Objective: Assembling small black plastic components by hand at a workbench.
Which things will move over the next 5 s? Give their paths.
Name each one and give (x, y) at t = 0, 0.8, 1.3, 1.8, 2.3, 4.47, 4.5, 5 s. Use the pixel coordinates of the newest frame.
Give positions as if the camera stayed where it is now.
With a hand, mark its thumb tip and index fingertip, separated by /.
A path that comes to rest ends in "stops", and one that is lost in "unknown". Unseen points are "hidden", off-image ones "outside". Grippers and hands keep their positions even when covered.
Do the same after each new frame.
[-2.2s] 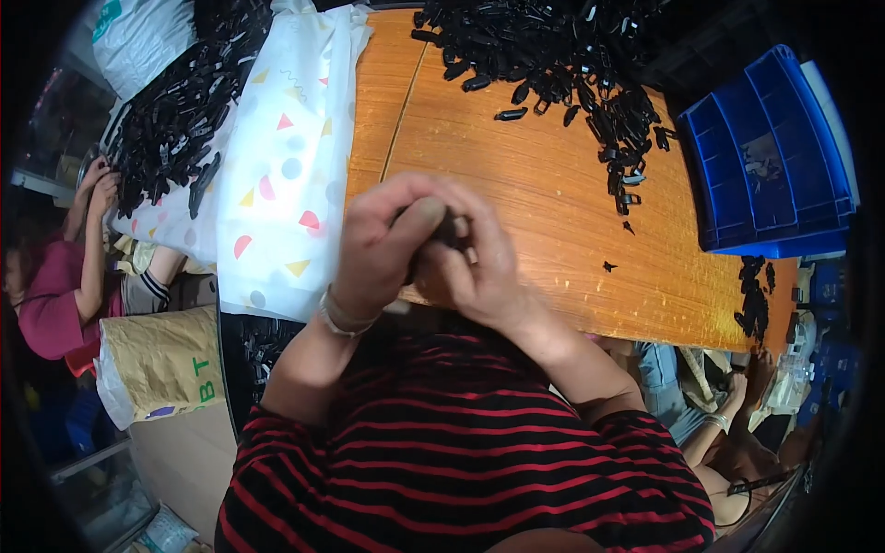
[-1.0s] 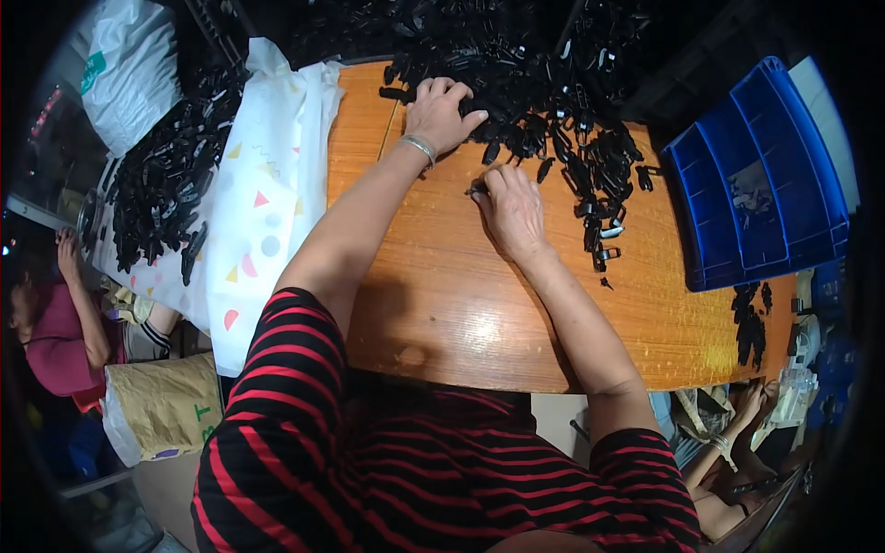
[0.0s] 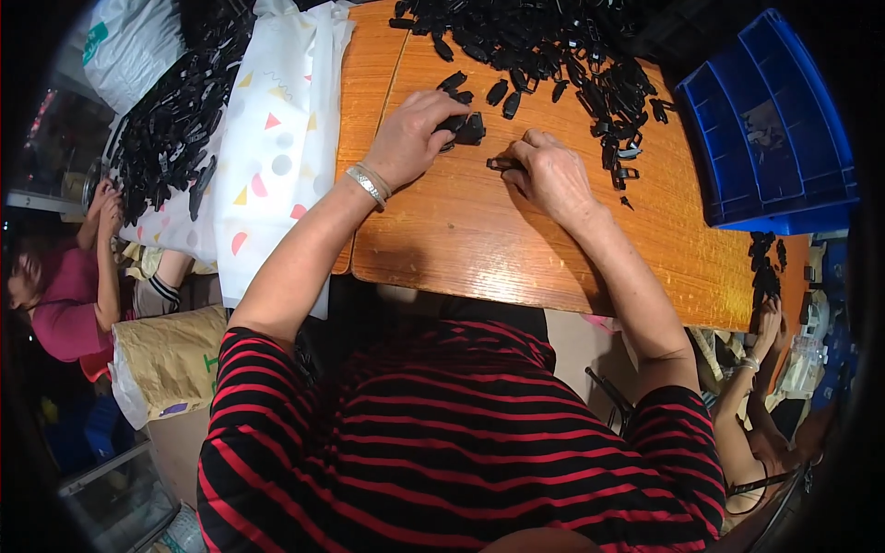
handful of black plastic shells: (459, 111) (438, 107) stops
black plastic clip frame: (503, 165) (486, 141) (481, 143) (480, 157) (471, 199) hidden hidden hidden
black plastic clip shell: (463, 135) (465, 133) (465, 136) (468, 151) (467, 193) hidden hidden hidden
black plastic clip frame: hidden hidden hidden hidden hidden (507, 161) (504, 158) (487, 167)
left hand: (452, 133)/(467, 107) (467, 146)/(461, 127) (464, 152)/(466, 129) (466, 164)/(473, 137) (466, 165)/(479, 187) (469, 162)/(475, 149) (471, 163)/(478, 150) (469, 173)/(474, 149)
right hand: (509, 171)/(514, 156) (482, 155)/(487, 140) (483, 160)/(488, 140) (478, 174)/(483, 151) (452, 210)/(470, 176) (503, 175)/(510, 156) (502, 175)/(508, 155) (484, 183)/(489, 159)

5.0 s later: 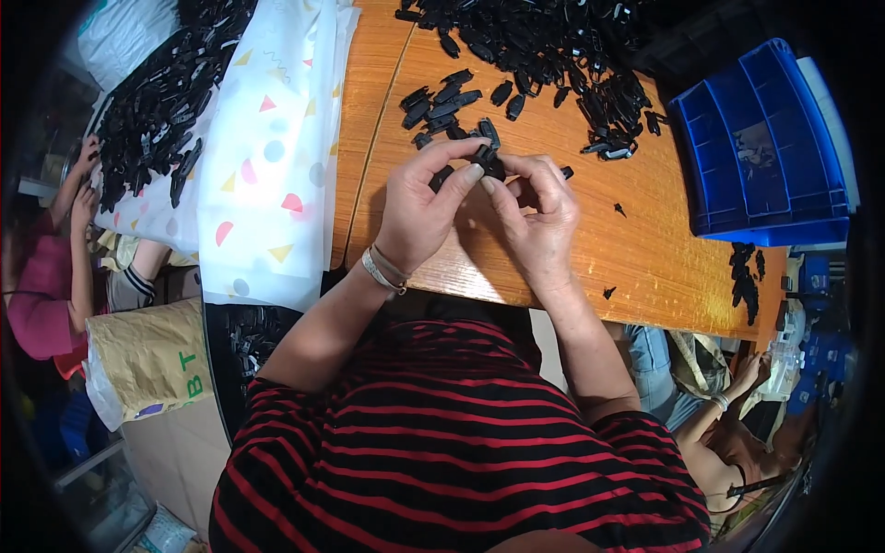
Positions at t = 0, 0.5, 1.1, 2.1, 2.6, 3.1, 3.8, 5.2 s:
black plastic clip shell: (483, 158) (456, 214) hidden hidden hidden hidden hidden hidden
black plastic clip frame: (495, 167) (460, 223) hidden hidden hidden hidden hidden hidden
black plastic clip frame: (564, 173) (564, 173) (555, 182) (523, 209) (489, 162) (481, 167) (455, 185) hidden
black plastic clip shell: (423, 141) (423, 141) (423, 141) (446, 154) (469, 162) (465, 160) (447, 182) hidden
left hand: (477, 172)/(483, 148) (449, 186)/(467, 202) (286, 365)/(290, 353) (446, 160)/(449, 147) (460, 168)/(466, 154) (452, 167)/(460, 145) (452, 189)/(461, 167) (476, 152)/(467, 139)
right hand: (490, 183)/(498, 159) (433, 230)/(458, 187) (564, 190)/(559, 165) (535, 215)/(538, 202) (480, 178)/(488, 162) (479, 185)/(485, 163) (456, 213)/(474, 187) (550, 153)/(563, 145)

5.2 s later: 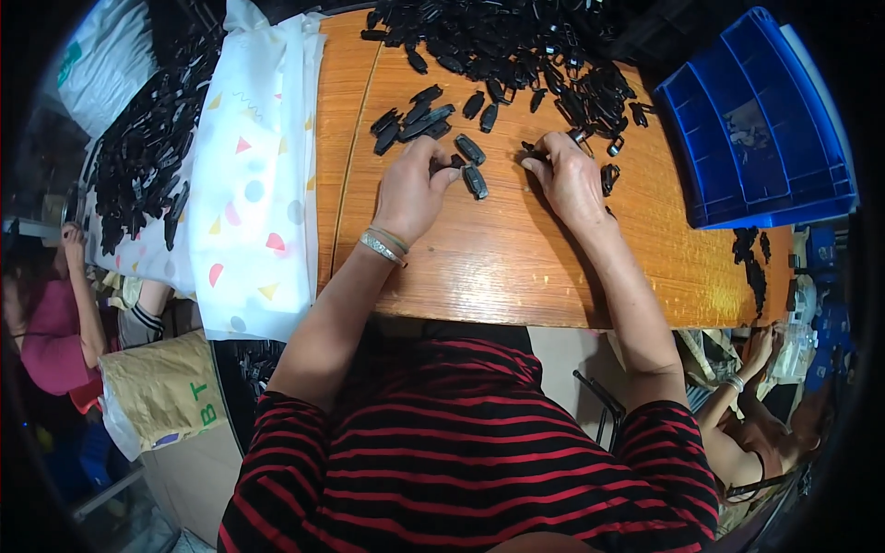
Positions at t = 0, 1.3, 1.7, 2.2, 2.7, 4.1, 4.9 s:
black plastic clip shell: (449, 163) (452, 209) (394, 273) hidden hidden hidden hidden
black plastic clip frame: (534, 152) (457, 215) (398, 277) hidden hidden hidden hidden
black plastic clip shell: (474, 181) (474, 181) (474, 181) (474, 181) (472, 189) (463, 204) hidden
black plastic clip frame: hidden (562, 172) (562, 172) (565, 168) (541, 197) (473, 213) hidden
left hand: (452, 169)/(441, 157) (442, 188)/(464, 192) (393, 245)/(407, 266) (337, 349)/(344, 334) (460, 180)/(471, 170) (464, 211)/(472, 189) (466, 154)/(472, 143)
right hand: (529, 160)/(542, 150) (441, 225)/(460, 184) (422, 278)/(418, 241) (566, 173)/(575, 160) (537, 204)/(545, 189) (470, 222)/(479, 200) (570, 166)/(578, 153)

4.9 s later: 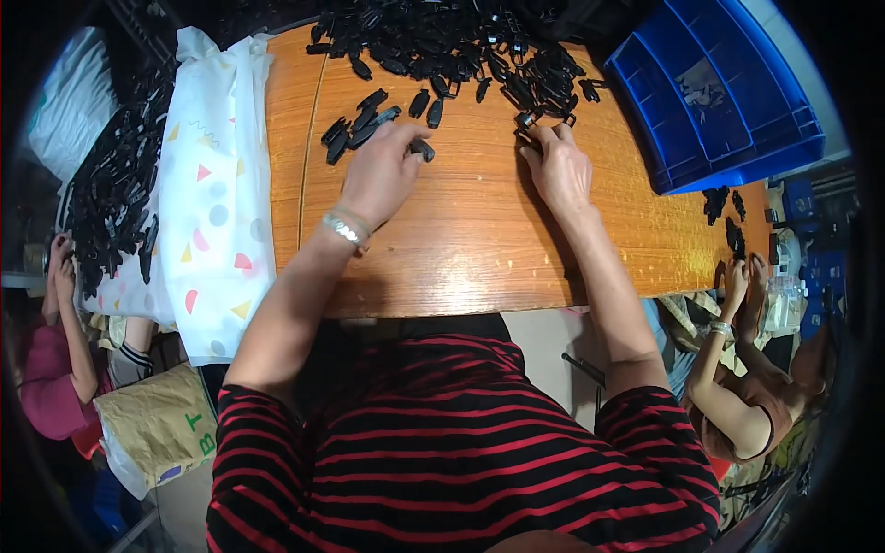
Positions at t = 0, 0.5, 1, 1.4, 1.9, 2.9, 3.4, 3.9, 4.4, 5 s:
black plastic clip shell: (420, 148) (431, 157) (422, 169) (416, 168) (412, 181) hidden hidden hidden hidden hidden
black plastic clip frame: (528, 137) (469, 166) (436, 175) (435, 172) (423, 188) hidden hidden hidden hidden hidden
black plastic clip frame: hidden hidden hidden hidden hidden (528, 122) (499, 145) (467, 187) (442, 142) (421, 151)
black plastic clip shell: hidden hidden hidden hidden hidden hidden (379, 135) (396, 138) (418, 151) (415, 182)
left hand: (417, 152)/(422, 140) (431, 170)/(426, 160) (420, 179)/(422, 160) (417, 179)/(418, 163) (419, 193)/(420, 168) (283, 416)/(275, 405) (373, 161)/(366, 152) (388, 150)/(376, 139) (420, 160)/(403, 148) (412, 182)/(424, 171)
right hand: (525, 150)/(532, 136) (474, 165)/(474, 162) (436, 189)/(436, 163) (442, 184)/(441, 161) (428, 202)/(430, 176) (517, 131)/(533, 115) (499, 153)/(499, 138) (481, 195)/(479, 176) (442, 160)/(449, 152) (430, 166)/(434, 146)

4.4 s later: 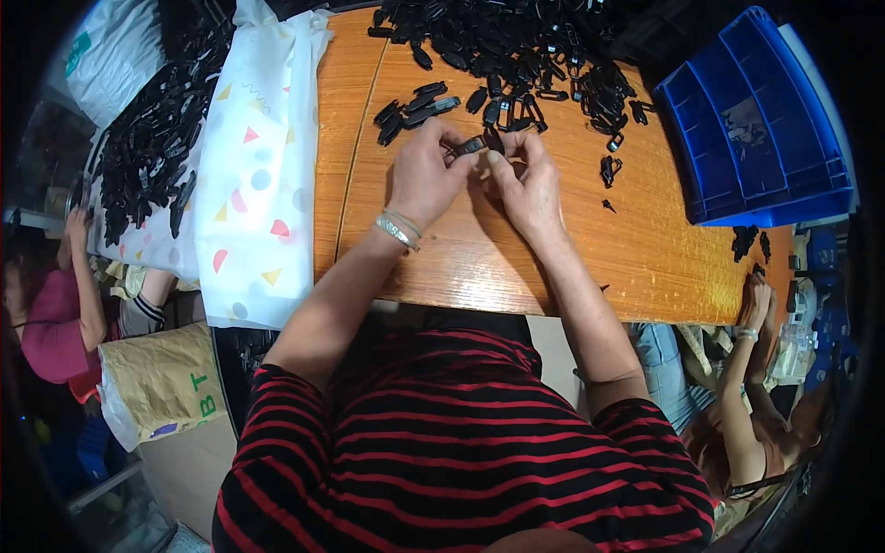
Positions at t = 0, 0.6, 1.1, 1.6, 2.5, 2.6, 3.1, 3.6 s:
black plastic clip frame: (494, 141) (474, 146) (469, 158) (463, 174) (439, 211) (433, 211) hidden hidden
black plastic clip shell: (469, 147) (465, 175) (455, 155) (453, 167) (435, 206) (431, 207) hidden hidden
black plastic clip frame: hidden hidden hidden hidden hidden hidden (526, 142) (471, 139)
left hand: (470, 155)/(455, 141) (462, 175)/(474, 166) (449, 160)/(458, 142) (459, 179)/(464, 149) (433, 182)/(450, 202) (429, 175)/(447, 197) (415, 127)/(407, 115) (462, 163)/(452, 137)
right hand: (491, 159)/(498, 152) (482, 162)/(488, 144) (473, 173)/(481, 155) (463, 192)/(472, 177) (429, 221)/(442, 181) (452, 214)/(459, 178) (532, 149)/(538, 136) (471, 152)/(482, 140)

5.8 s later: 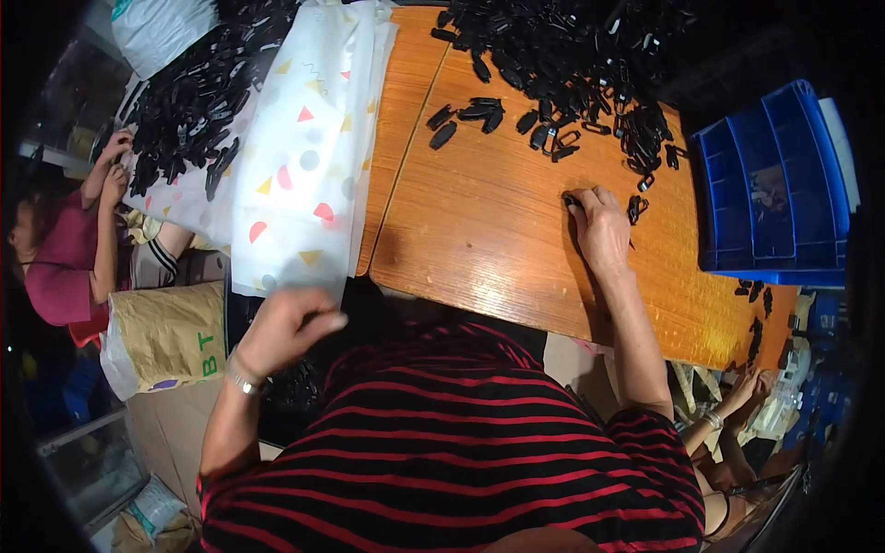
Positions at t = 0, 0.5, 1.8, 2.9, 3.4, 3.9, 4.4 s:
black plastic clip frame: (573, 202) (518, 215) (502, 170) hidden hidden hidden hidden
black plastic clip shell: (442, 135) (450, 143) (489, 165) hidden hidden hidden hidden
black plastic clip shell: (441, 118) (441, 118) (441, 118) (435, 112) (455, 132) (507, 171) (501, 162)
black plastic clip frame: (564, 153) (564, 153) (564, 153) (558, 149) (570, 159) (524, 156) (516, 171)
left hand: (329, 323)/(322, 319) (440, 145)/(435, 136) (484, 175)/(489, 159) (437, 117)/(427, 107) (454, 142)/(447, 127) (505, 181)/(511, 161) (498, 177)/(497, 159)
right hand: (575, 206)/(578, 193) (524, 222)/(526, 205) (497, 186)/(506, 172) (549, 153)/(568, 150) (564, 167)/(569, 156) (526, 158)/(522, 148) (519, 170)/(513, 161)

